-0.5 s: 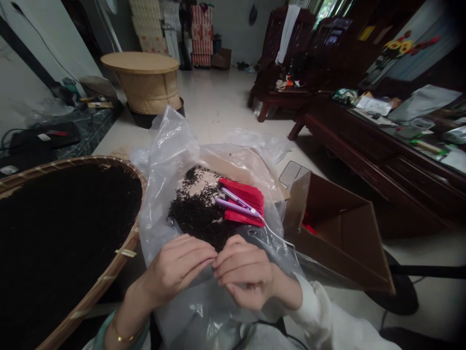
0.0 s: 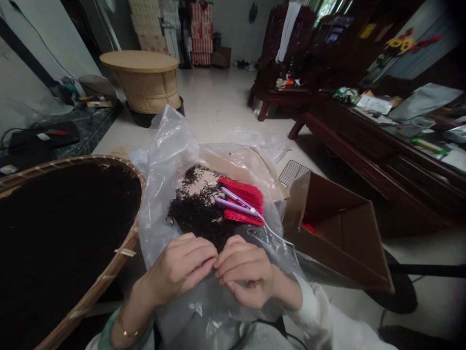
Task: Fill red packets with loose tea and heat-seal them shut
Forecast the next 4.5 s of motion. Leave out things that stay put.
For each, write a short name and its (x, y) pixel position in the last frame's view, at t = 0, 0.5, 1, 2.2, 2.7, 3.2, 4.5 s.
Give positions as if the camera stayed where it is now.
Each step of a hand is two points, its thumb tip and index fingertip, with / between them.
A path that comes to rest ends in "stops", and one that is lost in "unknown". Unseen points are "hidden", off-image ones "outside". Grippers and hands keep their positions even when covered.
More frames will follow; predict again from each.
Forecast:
red tea packet with gold label: hidden hidden hidden hidden (229, 183) (217, 195) (212, 221)
left hand: (212, 255)/(217, 264) (214, 267)/(220, 277) (206, 267)/(218, 269) unknown
right hand: (228, 283)/(221, 290) (234, 269)/(226, 277) (230, 296)/(221, 302) (238, 190)/(237, 189) (241, 189)/(241, 194) (235, 190)/(227, 190) (221, 211)/(222, 213)

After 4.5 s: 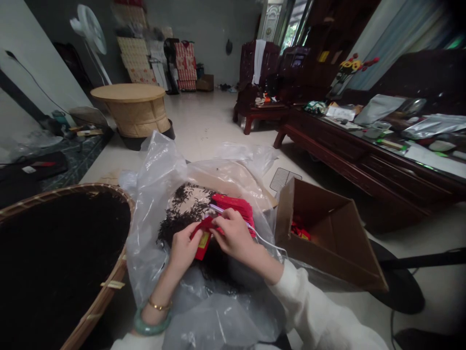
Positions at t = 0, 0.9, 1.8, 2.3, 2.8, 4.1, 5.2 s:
red tea packet with gold label: (202, 239) (213, 236) (207, 241) (203, 246) (206, 242) (197, 245) (186, 242)
left hand: (201, 229)/(207, 225) (210, 242)/(209, 227) (205, 245)/(206, 234) (211, 251)/(202, 236) (205, 253)/(203, 234) (200, 249)/(197, 233) (188, 243)/(183, 231)
right hand: (210, 227)/(211, 229) (209, 236)/(212, 240) (201, 253)/(213, 257) (202, 240)/(207, 253) (195, 251)/(201, 252) (200, 236)/(191, 243) (215, 260)/(204, 246)

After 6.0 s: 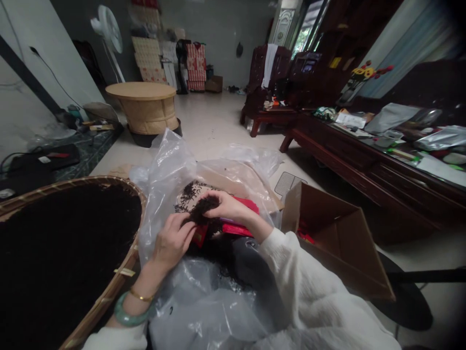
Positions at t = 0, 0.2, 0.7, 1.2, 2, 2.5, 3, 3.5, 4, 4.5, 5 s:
red tea packet with gold label: (200, 234) (200, 236) (198, 238) (198, 239) (198, 241) (199, 238) (199, 240) (196, 241) (191, 246) stops
handful of loose dark tea leaves: (205, 206) (204, 209) (198, 215) (196, 227) hidden hidden hidden hidden hidden hidden hidden
left hand: (193, 225)/(196, 223) (193, 229)/(197, 228) (189, 235)/(195, 234) (190, 237)/(194, 235) (188, 235)/(192, 233) (189, 236)/(193, 234) (196, 239)/(198, 241) (194, 239)/(196, 241) (196, 251)/(200, 235) (201, 246)/(201, 239) (198, 248)/(201, 238)
right hand: (203, 215)/(198, 203) (204, 218)/(197, 206) (199, 229)/(189, 211) (197, 227)/(190, 230) (197, 234)/(193, 234) (201, 236)/(194, 226) (212, 233)/(199, 241) (196, 245)/(198, 239) (198, 254)/(200, 255) (200, 241)/(196, 240) (192, 243)/(193, 238)

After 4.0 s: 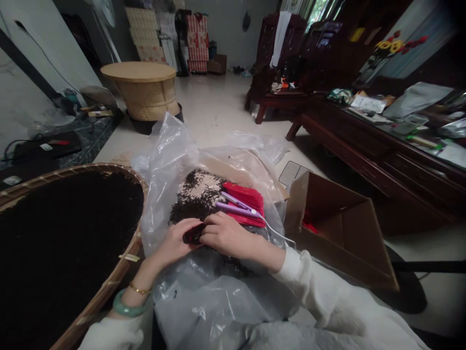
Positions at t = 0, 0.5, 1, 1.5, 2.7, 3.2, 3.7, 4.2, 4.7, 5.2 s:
red tea packet with gold label: (194, 234) (194, 232) (195, 235) (194, 234) (194, 234) (197, 233) (198, 228) (202, 225) (208, 219) (209, 226)
left hand: (198, 239)/(202, 224) (203, 234)/(203, 228) (201, 236)/(203, 227) (205, 234)/(201, 230) (192, 237)/(188, 237) (193, 234)/(195, 234) (193, 229)/(199, 215) (200, 220)/(198, 214) (202, 211)/(198, 209) (204, 212)/(201, 212)
right hand: (201, 243)/(202, 243) (202, 230)/(198, 229) (195, 231)/(195, 226) (198, 224)/(196, 224) (198, 234)/(203, 232) (199, 233)/(205, 233) (197, 230)/(199, 226) (207, 218)/(203, 217) (211, 210)/(212, 203) (213, 210)/(214, 201)

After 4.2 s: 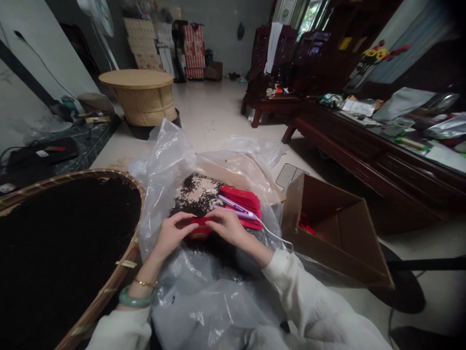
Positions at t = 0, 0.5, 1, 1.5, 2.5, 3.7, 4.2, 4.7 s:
red tea packet with gold label: (200, 228) (205, 223) (207, 229) (212, 233) (211, 240) (205, 236) (209, 244) (210, 244)
purple heat sealer: (237, 209) (237, 209) (237, 209) (237, 209) (237, 209) (231, 202) (216, 221) (217, 219)
left hand: (197, 224)/(196, 218) (199, 215)/(196, 213) (202, 215)/(198, 216) (205, 219)/(204, 215) (207, 220)/(200, 218) (216, 227)/(214, 221) (223, 235)/(219, 229) (225, 236)/(220, 231)
right hand: (205, 222)/(201, 221) (209, 214)/(210, 206) (211, 214)/(212, 205) (210, 215)/(211, 205) (208, 219)/(209, 220) (226, 211)/(227, 199) (215, 232)/(212, 221) (215, 227)/(212, 221)

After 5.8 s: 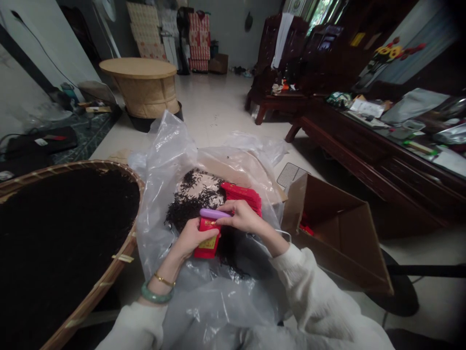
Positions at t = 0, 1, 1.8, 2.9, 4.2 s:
red tea packet with gold label: (208, 239) (205, 234) (213, 229) (205, 232) (208, 241)
purple heat sealer: (218, 215) (232, 207) (237, 230) (229, 208) (219, 220)
left hand: (222, 231)/(217, 226) (210, 213)/(204, 212) (219, 229)/(215, 216) (213, 229)/(208, 219) (215, 220)/(212, 216)
right hand: (214, 223)/(211, 215) (229, 215)/(231, 197) (223, 209)/(217, 212) (232, 216)/(227, 199) (216, 226)/(213, 222)

